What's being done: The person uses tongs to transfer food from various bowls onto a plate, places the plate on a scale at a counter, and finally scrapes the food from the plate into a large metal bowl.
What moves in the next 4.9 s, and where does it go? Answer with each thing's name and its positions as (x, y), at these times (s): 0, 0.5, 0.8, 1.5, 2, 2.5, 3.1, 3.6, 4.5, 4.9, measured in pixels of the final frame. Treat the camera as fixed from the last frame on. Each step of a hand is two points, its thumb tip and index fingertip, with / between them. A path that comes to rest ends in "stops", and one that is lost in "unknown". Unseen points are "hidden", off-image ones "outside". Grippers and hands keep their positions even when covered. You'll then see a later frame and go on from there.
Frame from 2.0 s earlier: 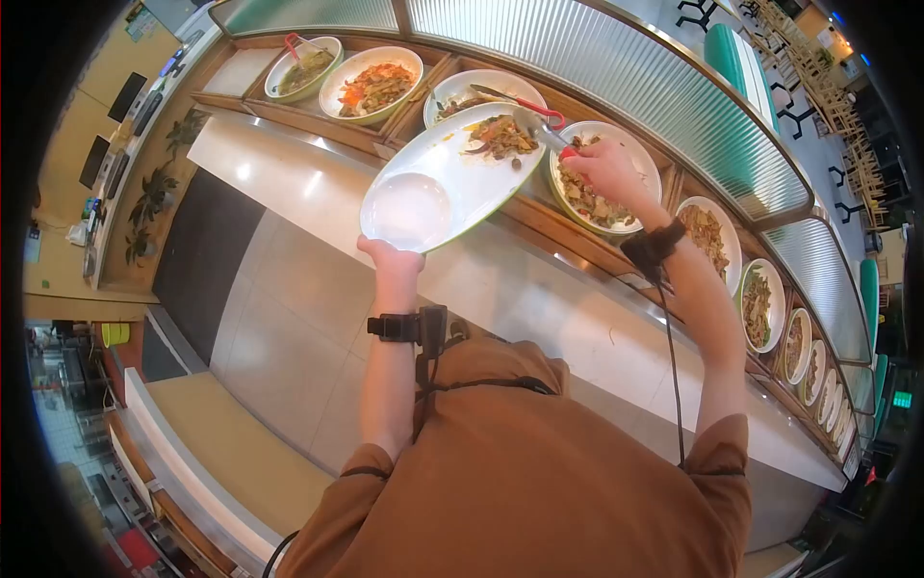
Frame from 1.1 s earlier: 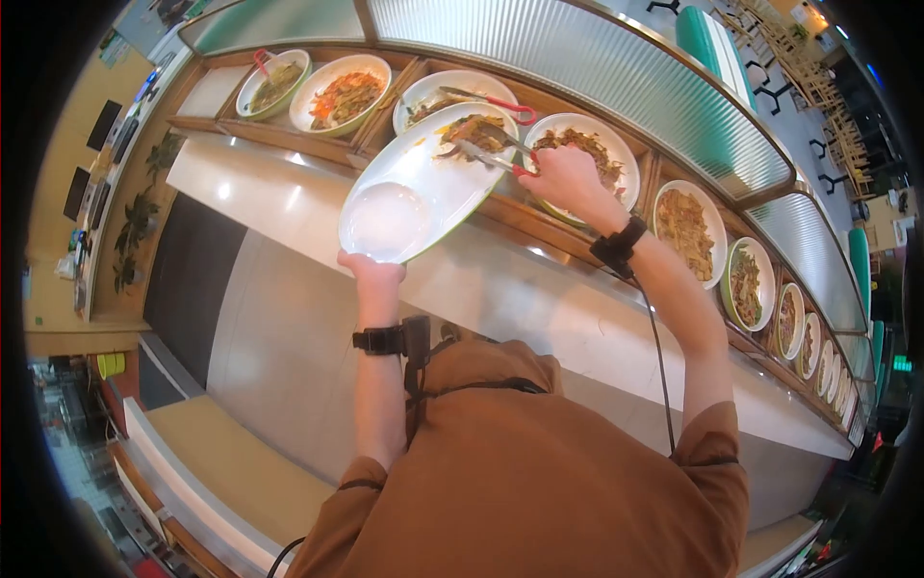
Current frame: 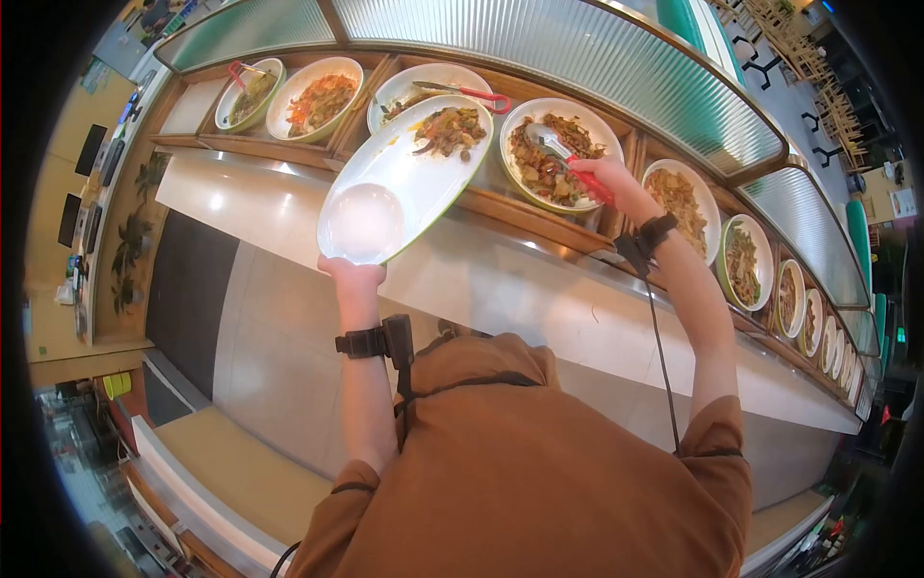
metal tongs with red handle: (569, 160) (554, 160) (564, 166) (517, 130) (477, 148) (487, 131) (592, 156) (577, 156) (578, 157) (589, 161)
right hand: (574, 163)/(578, 176) (561, 171)/(571, 184) (567, 171)/(573, 181) (525, 146)/(536, 157) (508, 171)/(529, 168) (509, 157)/(531, 159) (594, 151)/(598, 168) (579, 152)/(582, 165) (580, 155)/(582, 166) (590, 157)/(590, 168)

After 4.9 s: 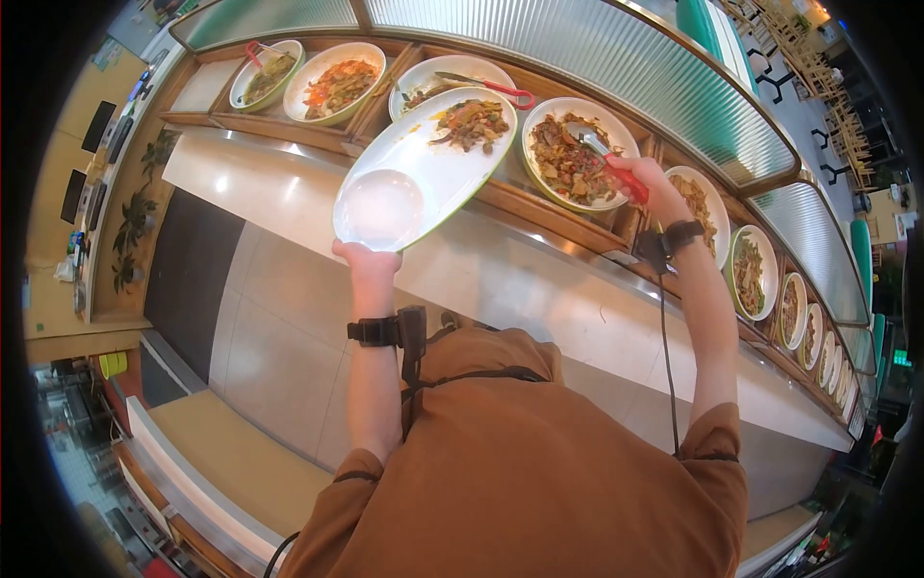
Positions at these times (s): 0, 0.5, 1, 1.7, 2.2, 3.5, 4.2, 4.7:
white oval plate with green rim: (423, 169) (422, 170) (419, 170) (414, 170) (317, 161) (291, 136) stops
metal tongs with red handle: (609, 162) (566, 129) (526, 131) (549, 120) (508, 124) (428, 110) (425, 116) (430, 110)
left hand: (345, 223)/(361, 196) (347, 222)/(361, 195) (344, 219)/(360, 190) (340, 246)/(354, 208) (264, 243)/(273, 207) (232, 194)/(249, 168) stops
right hand: (611, 158)/(610, 169) (574, 133)/(577, 145) (543, 153)/(559, 161) (560, 142)/(564, 144) (516, 139)/(527, 153) (428, 110)/(435, 123) (426, 110)/(429, 120) (435, 108)/(439, 118)

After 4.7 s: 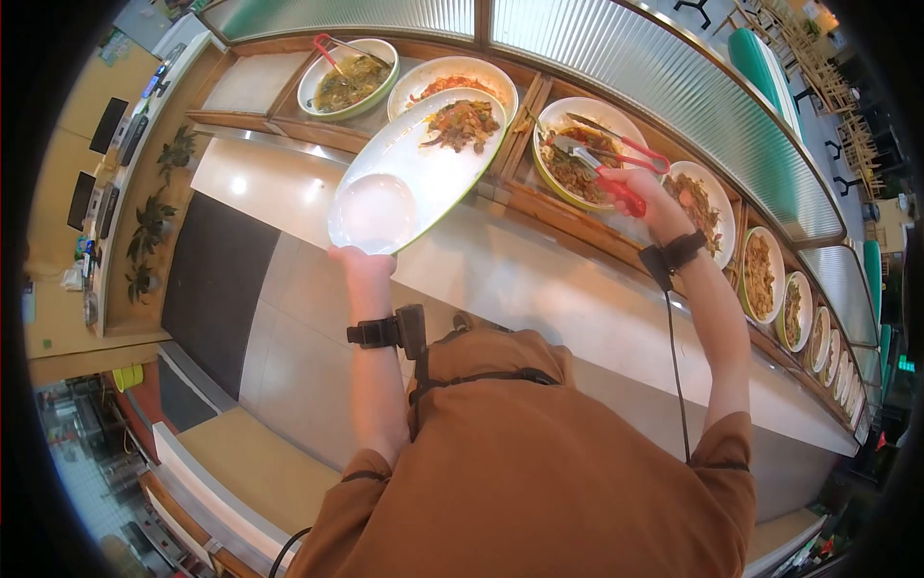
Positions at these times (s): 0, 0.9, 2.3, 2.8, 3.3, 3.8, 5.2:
metal tongs with red handle: (596, 171) (497, 143) (601, 169) (591, 172) (598, 173) (594, 176) (499, 147)
right hand: (604, 171)/(604, 180) (515, 160)/(535, 162) (610, 162)/(606, 176) (597, 170)/(596, 181) (601, 169)/(602, 179) (596, 171)/(597, 181) (522, 168)/(551, 165)

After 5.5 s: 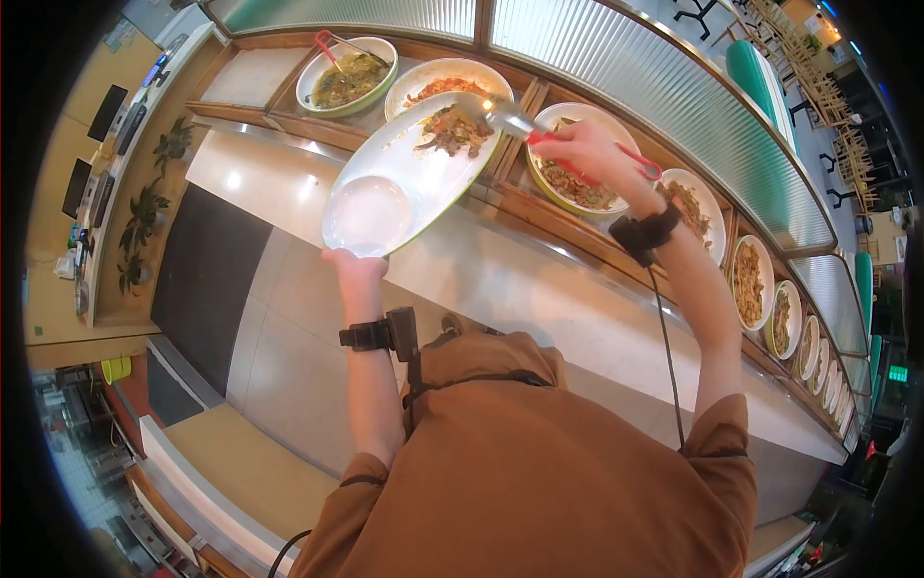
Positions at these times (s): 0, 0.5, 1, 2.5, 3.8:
metal tongs with red handle: (531, 133) (610, 152) (598, 149) (518, 148) (642, 198)
right hand: (543, 148)/(560, 160) (612, 159)/(622, 173) (592, 161)/(608, 170) (521, 155)/(537, 169) (640, 195)/(644, 203)

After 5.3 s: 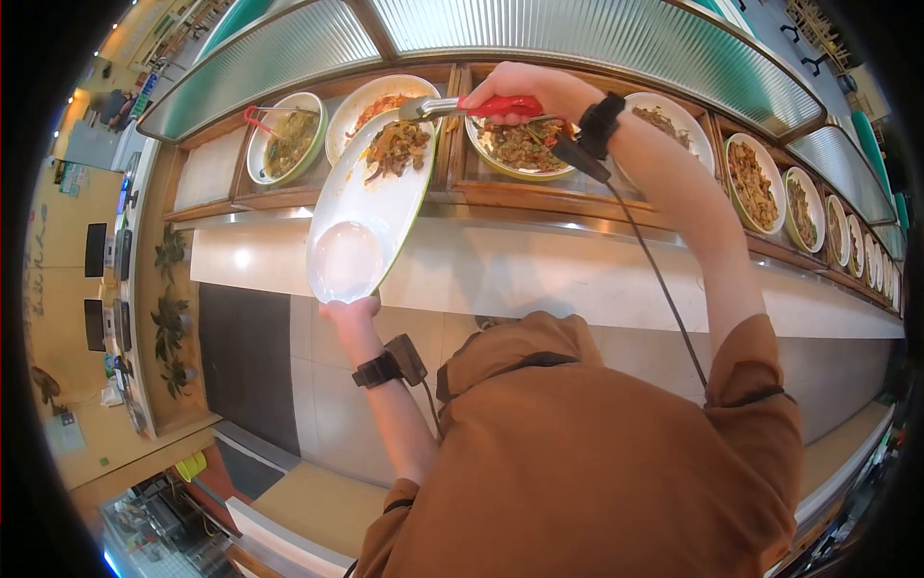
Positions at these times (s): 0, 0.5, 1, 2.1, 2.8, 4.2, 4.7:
metal tongs with red handle: (468, 107) (449, 135) (444, 144) (592, 145) (596, 145) (428, 147) (480, 119)
right hand: (467, 103)/(476, 117) (455, 142)/(484, 135) (468, 155)/(495, 138) (591, 138)/(601, 150) (597, 138)/(600, 148) (445, 165)/(473, 154) (487, 133)/(497, 151)

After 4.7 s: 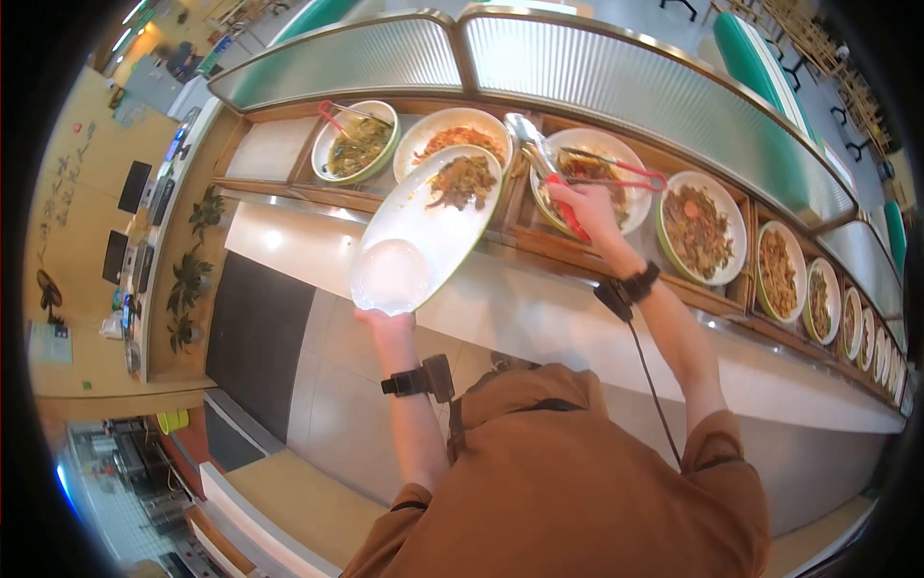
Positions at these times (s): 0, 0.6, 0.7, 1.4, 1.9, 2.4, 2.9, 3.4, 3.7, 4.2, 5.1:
white oval plate with green rim: (426, 230) (336, 222) (330, 219) (333, 209) stops
metal tongs with red handle: (549, 173) (517, 176) (500, 179) (447, 179) (424, 171) (431, 164) (434, 159) (378, 156) (365, 166) (368, 169) (455, 175)
left hand: (358, 292)/(371, 267) (287, 305)/(295, 276) (283, 301)/(293, 274) (277, 263)/(290, 242) (287, 253)/(299, 243) (282, 251)/(296, 239) (281, 257)/(291, 242) (282, 254)/(293, 242) (284, 254)/(296, 242) (289, 256)/(301, 244) (287, 255)/(294, 251)
right hand: (553, 188)/(558, 206) (524, 189)/(532, 211) (505, 191)/(515, 215) (451, 180)/(454, 200) (425, 163)/(428, 172) (432, 154)/(434, 161) (435, 153)/(438, 159) (378, 156)/(385, 165) (372, 176)/(398, 176) (378, 184)/(405, 177) (448, 169)/(460, 182)

